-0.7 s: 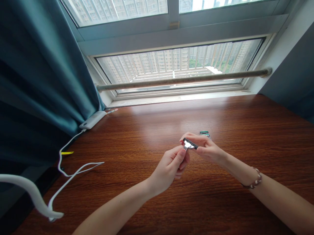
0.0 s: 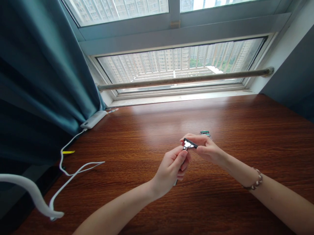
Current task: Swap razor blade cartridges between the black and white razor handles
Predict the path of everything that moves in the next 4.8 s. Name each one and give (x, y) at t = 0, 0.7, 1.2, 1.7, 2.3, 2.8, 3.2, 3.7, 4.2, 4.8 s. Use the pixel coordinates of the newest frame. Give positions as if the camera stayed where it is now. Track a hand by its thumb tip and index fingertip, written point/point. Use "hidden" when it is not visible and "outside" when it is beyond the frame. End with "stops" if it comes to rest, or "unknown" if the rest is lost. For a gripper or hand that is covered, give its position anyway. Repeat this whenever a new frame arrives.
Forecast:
black and white razor with green cartridge: (184, 151) (180, 160) (182, 163) (180, 161) (184, 153) (178, 153) (179, 148) (178, 151) stops
white toothbrush with dark bristles: hidden (190, 144) (190, 144) (190, 144) (208, 151) (201, 147) (204, 143) (208, 149) stops
clear pack of razor cartridges: (205, 134) (205, 134) (205, 134) (205, 134) (205, 134) (205, 134) (205, 134) (206, 135) (235, 130) (244, 131)
left hand: (186, 151)/(189, 161) (179, 146)/(187, 155) (183, 150)/(190, 160) (182, 148)/(189, 156) (192, 152)/(190, 150) (181, 147)/(182, 142) (185, 149)/(181, 150) (184, 149)/(181, 150) (184, 148)/(184, 149) (182, 146)/(185, 149)
right hand: (197, 149)/(183, 143) (195, 146)/(194, 146) (198, 154)/(194, 145) (202, 153)/(200, 145) (214, 154)/(216, 156) (210, 151)/(208, 149) (209, 150)/(208, 150) (211, 144)/(209, 126) (240, 136)/(240, 118) (250, 137)/(251, 119)

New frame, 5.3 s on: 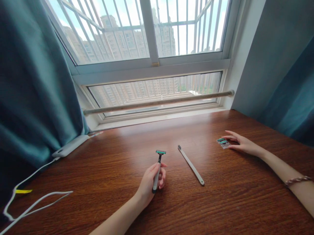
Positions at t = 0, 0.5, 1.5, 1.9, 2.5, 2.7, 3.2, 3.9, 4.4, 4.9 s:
black and white razor with green cartridge: (158, 170) (158, 171) (160, 172) (161, 172) (159, 171) (159, 173) (183, 156) (213, 149) stops
white toothbrush with dark bristles: (191, 164) (191, 164) (191, 164) (190, 164) (221, 146) stops
left hand: (161, 164)/(165, 167) (162, 164)/(166, 167) (164, 166)/(167, 169) (164, 166)/(167, 169) (164, 165)/(165, 166) (164, 165)/(162, 168) (187, 151)/(187, 153) (214, 146)/(211, 147) stops
right hand: (229, 147)/(225, 131) (228, 146)/(224, 131) (199, 173)/(196, 166) (197, 176)/(192, 167) (229, 157)/(229, 152) stops

